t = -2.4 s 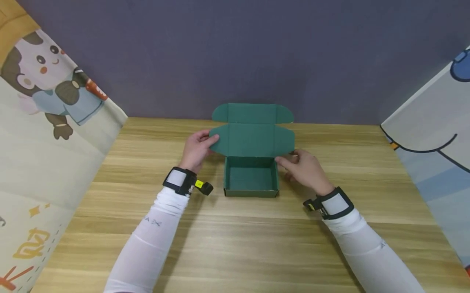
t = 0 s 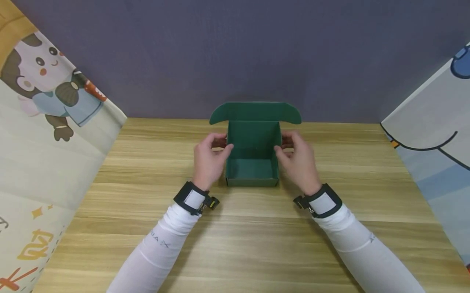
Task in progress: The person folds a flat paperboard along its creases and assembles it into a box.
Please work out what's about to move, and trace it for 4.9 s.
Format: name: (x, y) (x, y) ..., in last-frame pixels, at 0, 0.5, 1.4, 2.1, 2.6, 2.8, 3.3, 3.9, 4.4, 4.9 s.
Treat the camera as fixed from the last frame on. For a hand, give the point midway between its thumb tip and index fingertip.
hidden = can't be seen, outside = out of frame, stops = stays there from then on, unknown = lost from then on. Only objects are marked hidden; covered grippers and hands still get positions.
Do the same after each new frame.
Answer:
green paperboard box: (253, 155) (253, 155) (251, 162) (251, 163) (254, 158) (254, 158) (249, 172) (249, 176) (248, 177) (247, 180)
left hand: (231, 140) (233, 148) (219, 155) (219, 144) (231, 147) (231, 147) (226, 162) (227, 165) (227, 167) (225, 169)
right hand: (281, 140) (280, 148) (287, 158) (290, 149) (282, 149) (280, 149) (276, 164) (275, 167) (274, 168) (272, 170)

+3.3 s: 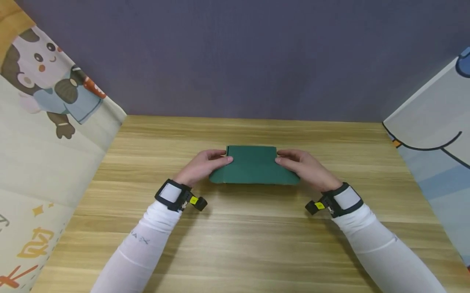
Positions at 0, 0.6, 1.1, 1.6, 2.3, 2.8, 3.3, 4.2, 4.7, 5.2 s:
green paperboard box: (253, 164) (253, 168) (252, 169) (251, 172) (255, 153) (255, 151) (253, 164) (250, 168) (252, 163) (253, 161)
left hand: (230, 155) (231, 158) (231, 160) (230, 162) (226, 142) (228, 143) (228, 159) (229, 161) (229, 158) (229, 149)
right hand: (280, 156) (278, 158) (277, 159) (276, 162) (292, 141) (286, 147) (280, 166) (276, 168) (280, 155) (281, 146)

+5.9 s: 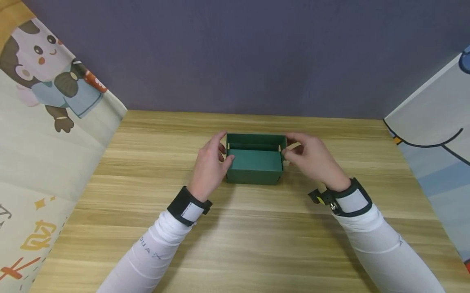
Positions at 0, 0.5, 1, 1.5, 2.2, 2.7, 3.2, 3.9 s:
green paperboard box: (255, 160) (257, 157) (257, 159) (252, 170) (254, 167) (258, 161) stops
left hand: (231, 144) (233, 141) (235, 145) (229, 149) (231, 151) (231, 148) (230, 152) (231, 155)
right hand: (286, 143) (287, 140) (286, 144) (284, 152) (284, 153) (287, 150) (286, 154) (285, 156)

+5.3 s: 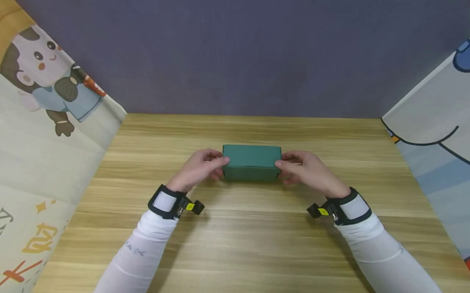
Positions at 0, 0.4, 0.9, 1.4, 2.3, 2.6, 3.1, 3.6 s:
green paperboard box: (252, 163) (252, 153) (251, 153) (251, 158) (248, 174) (248, 175) (249, 173) (251, 167)
left hand: (228, 158) (226, 146) (229, 151) (230, 151) (229, 165) (229, 166) (231, 164) (234, 159)
right hand: (281, 161) (282, 149) (280, 154) (278, 152) (271, 169) (270, 170) (272, 167) (274, 161)

